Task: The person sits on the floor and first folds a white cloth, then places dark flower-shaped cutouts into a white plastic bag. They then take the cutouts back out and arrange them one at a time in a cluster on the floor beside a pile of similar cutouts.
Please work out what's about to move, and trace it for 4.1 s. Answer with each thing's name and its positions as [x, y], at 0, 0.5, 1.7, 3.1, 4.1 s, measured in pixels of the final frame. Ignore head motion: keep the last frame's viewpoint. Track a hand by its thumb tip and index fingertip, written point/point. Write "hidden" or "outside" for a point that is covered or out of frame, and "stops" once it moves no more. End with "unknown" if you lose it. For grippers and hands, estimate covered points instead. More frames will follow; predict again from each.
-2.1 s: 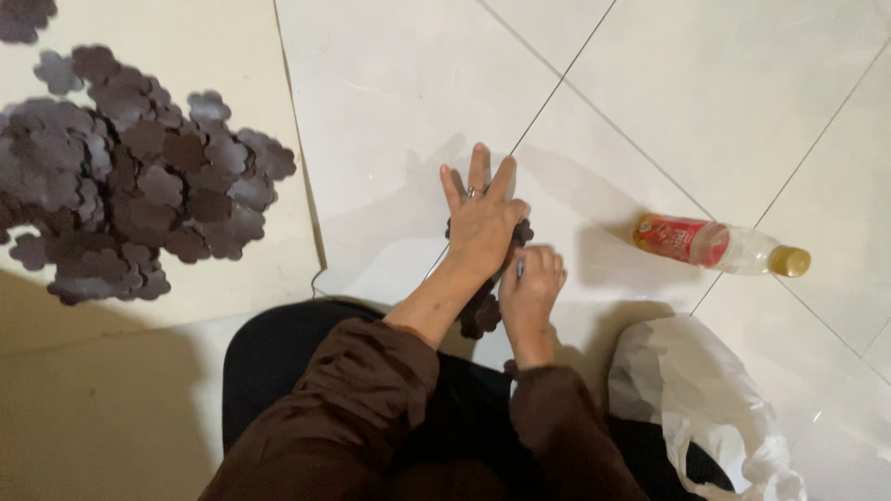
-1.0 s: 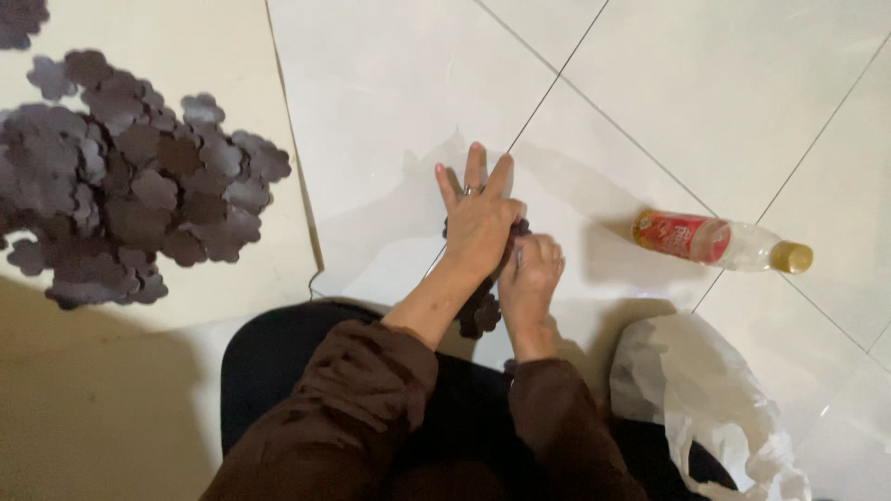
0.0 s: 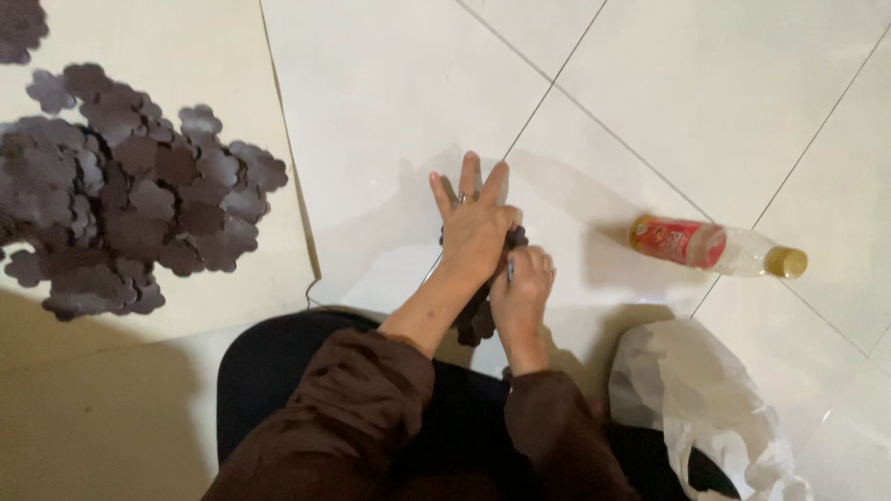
dark brown flower-shaped cutout: [514, 238] [515, 237] [512, 253] [502, 259] [502, 256]
small folded grey-white cloth: [510, 270] [537, 266] [588, 271] [509, 259] [508, 255]
left hand: [506, 233]/[504, 236] [507, 224]/[505, 234] [506, 246]/[518, 252] [488, 317]/[495, 264] [485, 337]/[494, 267]
right hand: [508, 258]/[508, 257] [527, 252]/[528, 258] [588, 273]/[590, 271] [502, 254]/[503, 252] [504, 249]/[504, 249]

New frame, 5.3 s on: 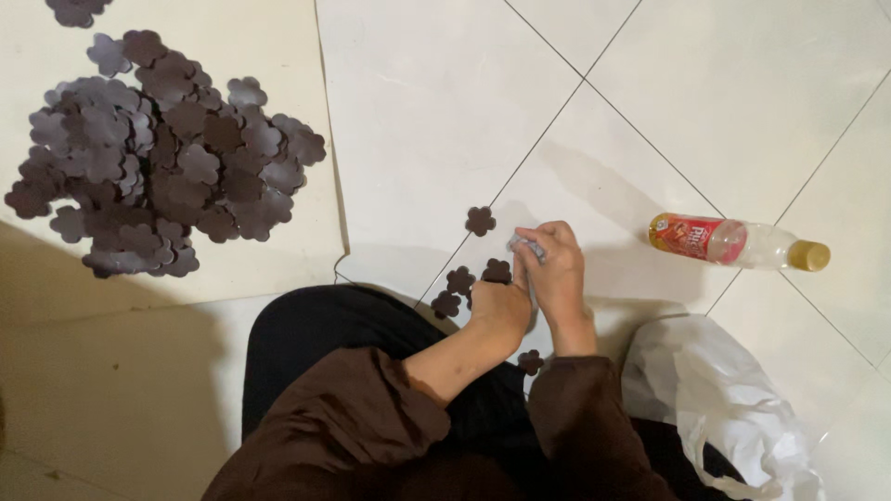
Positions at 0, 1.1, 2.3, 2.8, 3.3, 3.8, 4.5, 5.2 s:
small folded grey-white cloth: [523, 245] [598, 251] [586, 252] [604, 249] [597, 246] [592, 237] [527, 239] [526, 240]
left hand: [504, 322]/[513, 258] [496, 320]/[515, 253] [498, 318]/[515, 253] [498, 317]/[514, 256] [509, 311]/[516, 251] [516, 300]/[517, 246] [503, 320]/[515, 251] [512, 311]/[515, 252]
right hand: [519, 246]/[521, 232] [596, 248]/[599, 243] [582, 253]/[588, 247] [611, 247]/[615, 242] [593, 253]/[595, 243] [587, 237]/[596, 225] [520, 239]/[522, 235] [517, 237]/[522, 236]

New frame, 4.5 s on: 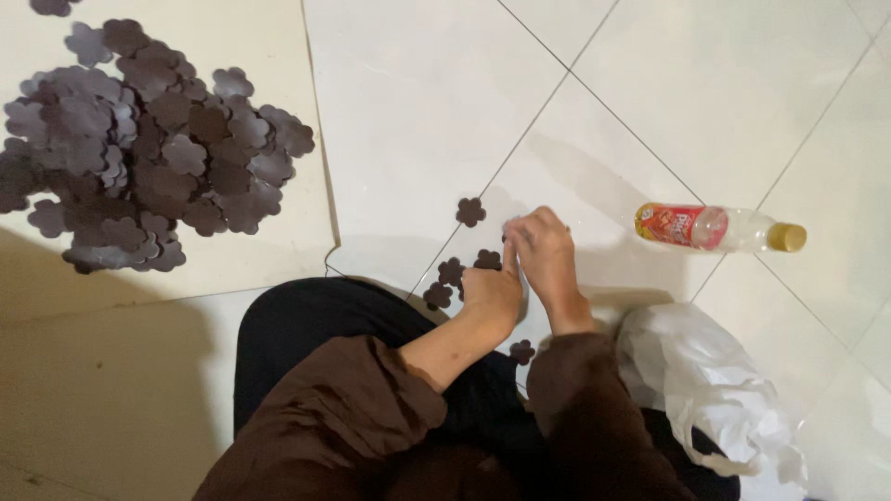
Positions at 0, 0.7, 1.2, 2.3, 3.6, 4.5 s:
small folded grey-white cloth: [517, 228] [516, 229] [525, 219] [535, 235] [522, 229] [539, 227]
left hand: [494, 310]/[505, 241] [503, 301]/[505, 242] [502, 302]/[504, 242] [496, 307]/[505, 241] [507, 301]/[508, 264] [499, 299]/[504, 241]
right hand: [510, 228]/[511, 224] [506, 226]/[511, 225] [513, 216]/[522, 217] [523, 228]/[528, 229] [509, 219]/[514, 221] [526, 228]/[529, 229]

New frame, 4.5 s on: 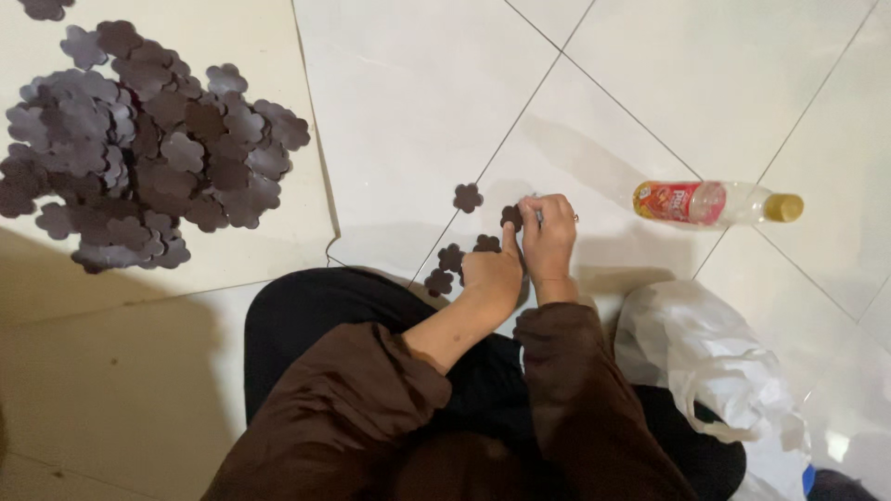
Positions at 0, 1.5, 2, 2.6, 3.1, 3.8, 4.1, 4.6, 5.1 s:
dark brown flower-shaped cutout: [514, 217] [513, 219] [515, 223] [519, 226] [596, 299] outside outside hidden hidden
small folded grey-white cloth: [536, 209] [531, 231] [536, 227] [554, 208] [649, 311] [681, 365] [681, 368] [662, 331] [614, 275]
left hand: [499, 283]/[502, 225] [496, 250]/[499, 228] [515, 217]/[517, 206] [517, 215]/[522, 208] [589, 313]/[588, 281] outside outside [183, 178]/[161, 158] [426, 179]/[427, 153]
right hand: [523, 210]/[526, 211] [517, 217]/[522, 217] [523, 213]/[528, 212] [537, 187]/[543, 191] [663, 300]/[656, 290] [706, 342]/[695, 329] [705, 343]/[698, 332] [677, 311]/[670, 308] [615, 260]/[614, 253]

